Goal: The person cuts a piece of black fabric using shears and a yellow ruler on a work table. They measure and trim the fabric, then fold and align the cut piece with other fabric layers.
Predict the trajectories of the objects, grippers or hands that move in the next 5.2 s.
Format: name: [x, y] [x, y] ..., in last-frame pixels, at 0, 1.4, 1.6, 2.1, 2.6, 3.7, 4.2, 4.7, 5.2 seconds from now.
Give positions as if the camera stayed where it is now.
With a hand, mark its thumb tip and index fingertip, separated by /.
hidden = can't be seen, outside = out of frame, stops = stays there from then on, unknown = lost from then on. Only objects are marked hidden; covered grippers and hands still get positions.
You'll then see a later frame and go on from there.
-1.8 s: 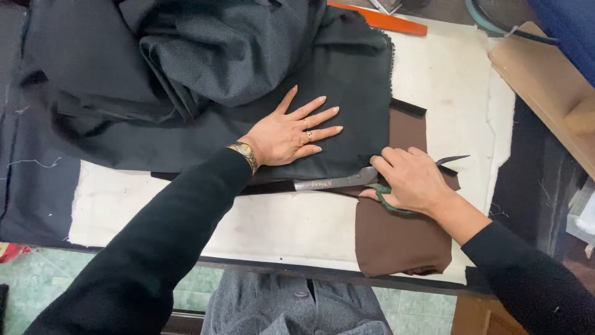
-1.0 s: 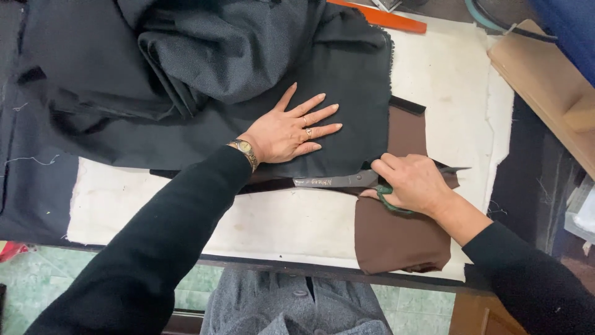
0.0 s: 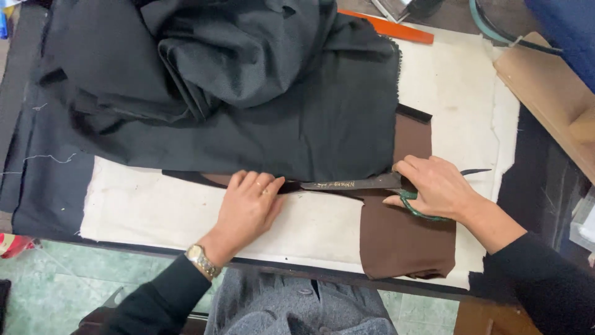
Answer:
green-handled tailor's shears: [387, 181] [351, 187] [350, 188] [344, 184] [350, 181] [347, 186] [318, 178] [315, 182] [294, 179]
left hand: [284, 200]/[284, 183] [282, 151]/[303, 130] [281, 150]/[303, 131] [279, 150]/[301, 130] [278, 150]/[299, 129] [272, 151]/[295, 132] [243, 155]/[267, 138] stops
right hand: [387, 201]/[396, 173] [351, 202]/[364, 175] [351, 204]/[364, 178] [342, 203]/[356, 171] [344, 198]/[367, 171] [342, 204]/[359, 174] [314, 196]/[329, 166] [313, 199]/[334, 179] [292, 197]/[309, 171]

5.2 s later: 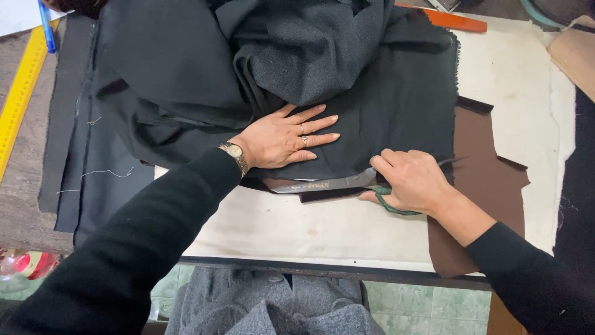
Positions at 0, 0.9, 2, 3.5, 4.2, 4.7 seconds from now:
green-handled tailor's shears: [364, 179] [376, 193] [332, 173] [425, 160] [468, 149] [476, 147]
left hand: [314, 157]/[337, 138] [312, 158]/[335, 139] [262, 163]/[287, 147] [264, 162]/[288, 145] [259, 169]/[279, 143] [256, 171]/[274, 144]
right hand: [363, 198]/[380, 170] [369, 215]/[391, 188] [330, 197]/[344, 163] [415, 185]/[439, 171] [452, 170]/[465, 169] [456, 172]/[467, 167]

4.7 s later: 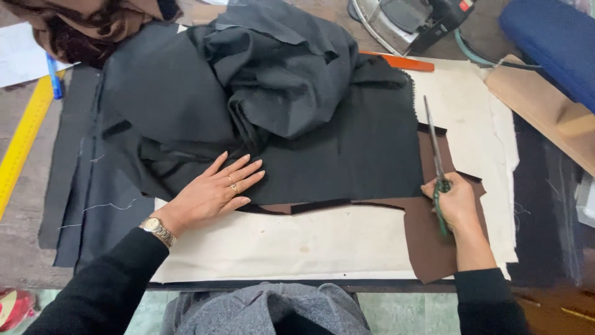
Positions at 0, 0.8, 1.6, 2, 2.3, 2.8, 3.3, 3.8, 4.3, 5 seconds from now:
green-handled tailor's shears: [438, 167] [454, 168] [473, 202] [467, 197] [460, 198] [460, 197] [456, 191] [383, 202] [347, 204] [303, 182]
yellow ruler: [20, 144] [8, 194] [154, 185] [241, 181] [267, 183] [271, 186] [287, 184] [289, 189] stops
left hand: [249, 200]/[265, 175] [7, 246]/outside unknown
right hand: [424, 190]/[433, 185] [434, 180]/[444, 189] [454, 203]/[455, 214] [449, 198]/[451, 210] [443, 203]/[445, 212] [442, 201]/[444, 211] [437, 201]/[441, 213] [379, 226]/[390, 213] [348, 223]/[357, 204] [298, 200]/[305, 184]

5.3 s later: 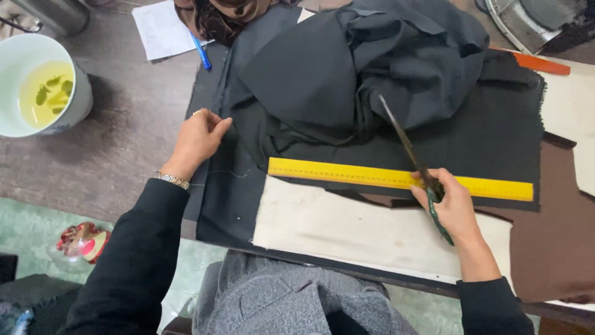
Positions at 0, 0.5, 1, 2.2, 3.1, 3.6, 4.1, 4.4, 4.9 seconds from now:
green-handled tailor's shears: [421, 169] [419, 174] [420, 175] [376, 229] [459, 207] [368, 165] [419, 217] [370, 228] [367, 222]
yellow ruler: [398, 179] [398, 179] [398, 179] [395, 179] [335, 218] [328, 219] stops
large bunched black fabric: [381, 100] [374, 106] [366, 111] [366, 113] [366, 113] [360, 115] [364, 111] stops
left hand: [234, 121]/[223, 126] [226, 119]/[218, 129] [211, 153]/[201, 152] [288, 177]/[294, 161] [236, 194]/[231, 202] [242, 152]/[247, 144] [262, 144]/[264, 139] [287, 162]/[289, 161] [293, 170]/[295, 169]
right hand: [409, 188]/[418, 179] [405, 189]/[418, 185] [407, 191]/[419, 184] [375, 244]/[383, 233] [435, 218]/[446, 220] [362, 180]/[364, 174] [419, 232]/[432, 219] [376, 245]/[381, 226] [398, 159]/[403, 138]

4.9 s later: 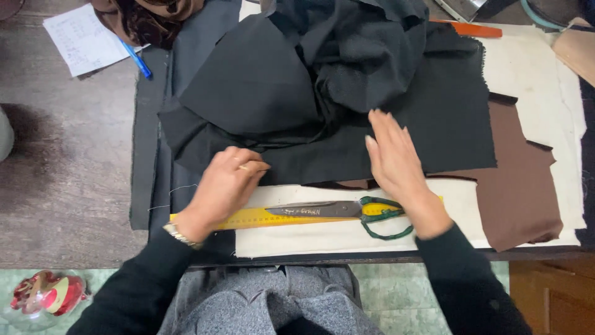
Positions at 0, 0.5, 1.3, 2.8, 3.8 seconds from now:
yellow ruler: [307, 215] [307, 215] [307, 215] [307, 215] [292, 216]
left hand: [264, 171]/[266, 170] [284, 193]/[282, 144] [226, 140]/[228, 137] [264, 186]/[266, 151] [215, 233]/[213, 213]
right hand: [367, 141]/[368, 119] [335, 127]/[359, 105] [334, 128]/[358, 104] [334, 128]/[358, 105] [393, 209]/[384, 192]

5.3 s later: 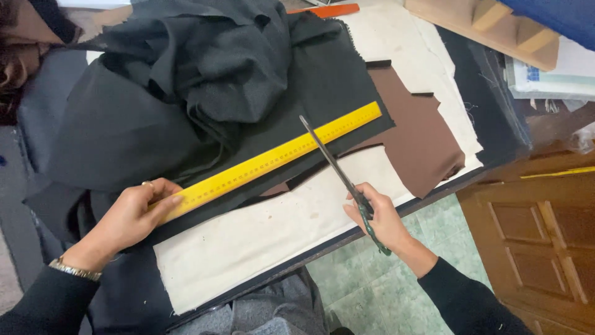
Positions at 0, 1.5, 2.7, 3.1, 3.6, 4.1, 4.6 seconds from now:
green-handled tailor's shears: [351, 189] [314, 198] [320, 198] [318, 198] [299, 194] [283, 189] [277, 189]
left hand: [178, 198]/[182, 202] [188, 200]/[185, 200] [189, 202]/[186, 200] [191, 201]/[185, 200] [189, 201]/[183, 201] [190, 202]/[184, 202] [186, 205]/[185, 199]
right hand: [344, 207]/[349, 204] [319, 214]/[329, 188] [324, 214]/[333, 187] [322, 214]/[333, 188] [304, 210]/[313, 182] [290, 203]/[294, 175] [285, 199]/[286, 175]

